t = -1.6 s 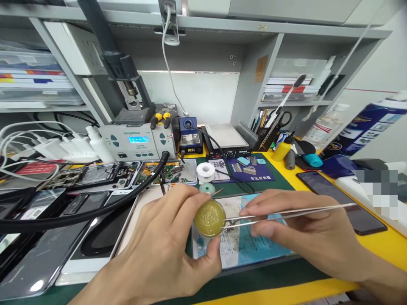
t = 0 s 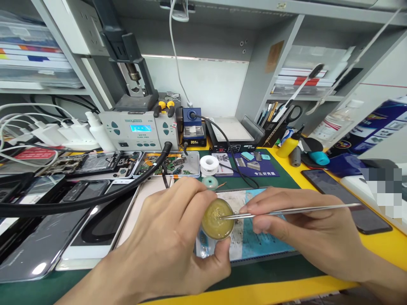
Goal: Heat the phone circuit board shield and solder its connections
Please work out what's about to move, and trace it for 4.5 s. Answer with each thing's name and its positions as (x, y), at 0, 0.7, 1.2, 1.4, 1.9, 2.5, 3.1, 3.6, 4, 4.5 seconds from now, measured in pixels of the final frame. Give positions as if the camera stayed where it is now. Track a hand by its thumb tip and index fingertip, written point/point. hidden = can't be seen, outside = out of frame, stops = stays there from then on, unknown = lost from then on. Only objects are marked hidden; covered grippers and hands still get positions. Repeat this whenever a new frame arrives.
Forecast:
round tin of yellow flux: (218, 219) (219, 219) (211, 209) (197, 193) (162, 166) (182, 166) (180, 161) (150, 179) (153, 195) (152, 195)
metal tweezers: (290, 211) (288, 208) (294, 190) (298, 181) (319, 167) (339, 164) (352, 164) (344, 164) (340, 165) (327, 131)
left hand: (218, 232)/(218, 209) (220, 230)/(218, 208) (213, 218)/(209, 196) (202, 201)/(196, 183) (170, 172)/(159, 160) (188, 171)/(182, 160) (187, 164)/(179, 157) (156, 181)/(147, 172) (160, 194)/(148, 183) (291, 160)/(246, 153)
right hand: (250, 224)/(247, 216) (251, 221)/(249, 212) (271, 195)/(264, 190) (287, 185)/(275, 180) (306, 168)/(284, 168) (328, 160)/(287, 171) (349, 158)/(292, 167) (336, 160)/(289, 169) (341, 163)/(291, 171) (288, 186)/(283, 171)

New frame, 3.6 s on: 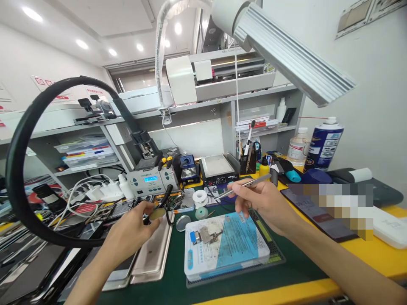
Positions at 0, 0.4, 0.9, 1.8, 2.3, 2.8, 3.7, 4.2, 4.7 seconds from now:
round tin of yellow flux: (156, 215) (158, 227) (157, 226) (156, 226) (156, 226) (156, 226) (156, 226) hidden hidden
metal tweezers: (245, 186) (239, 187) (211, 176) (120, 174) (111, 182) (149, 182) (143, 186) (192, 206) (197, 205)
black soldering iron: (202, 170) (202, 170) (202, 170) (196, 166) (193, 163) (202, 158) (237, 163) (252, 187) (252, 199)
left hand: (159, 215)/(154, 210) (160, 222)/(154, 218) (192, 191)/(193, 188) (122, 174)/(126, 176) (107, 173)/(114, 178) (135, 174)/(140, 180) (143, 179)/(146, 183) (190, 197)/(188, 204) (196, 200)/(194, 207)
right hand: (231, 185)/(227, 193) (226, 187)/(227, 194) (197, 201)/(204, 195) (164, 195)/(172, 198) (177, 165)/(182, 161) (184, 160)/(188, 157) (240, 152)/(238, 157) (242, 181)/(242, 185) (235, 194)/(242, 204)

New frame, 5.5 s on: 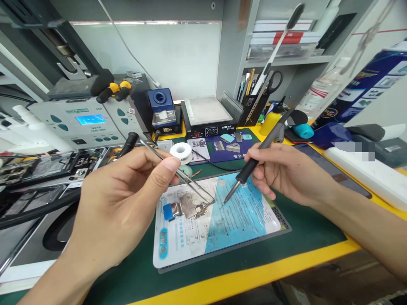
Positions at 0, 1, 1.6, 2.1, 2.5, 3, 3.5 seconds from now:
left hand: (176, 162)/(173, 181) (178, 162)/(176, 177) (180, 167)/(176, 172) (179, 168)/(173, 171) unknown
right hand: (246, 154)/(252, 165) (245, 152)/(255, 167) (245, 153)/(256, 166) (244, 156)/(247, 165) (244, 159)/(250, 166) (244, 161)/(251, 165) (245, 163)/(249, 167)

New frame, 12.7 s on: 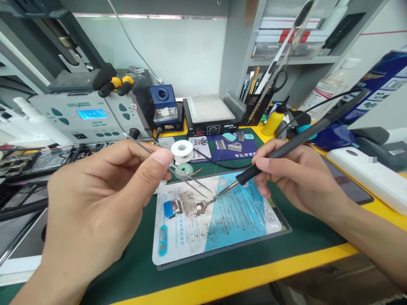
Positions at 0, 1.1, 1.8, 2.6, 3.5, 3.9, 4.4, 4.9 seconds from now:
metal tweezers: hidden (158, 156) (165, 162) stops
black soldering iron: (280, 152) (284, 147) (273, 157) (264, 161) stops
right hand: (254, 161)/(260, 166) (266, 150)/(265, 156) (258, 161)/(256, 164) (254, 163)/(248, 167) stops

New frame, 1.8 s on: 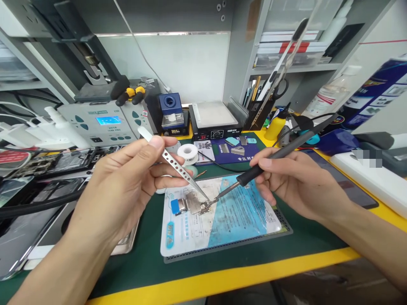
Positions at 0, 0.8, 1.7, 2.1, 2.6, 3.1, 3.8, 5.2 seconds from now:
black soldering iron: (270, 160) (262, 163) (263, 163) (263, 163) (262, 163) (263, 163) (262, 163) (255, 163)
right hand: (257, 164)/(255, 166) (253, 165)/(249, 169) (253, 165)/(247, 168) (252, 165)/(246, 169) (253, 165)/(247, 169) (252, 165)/(248, 168) (251, 165)/(247, 168) (244, 163)/(242, 167)

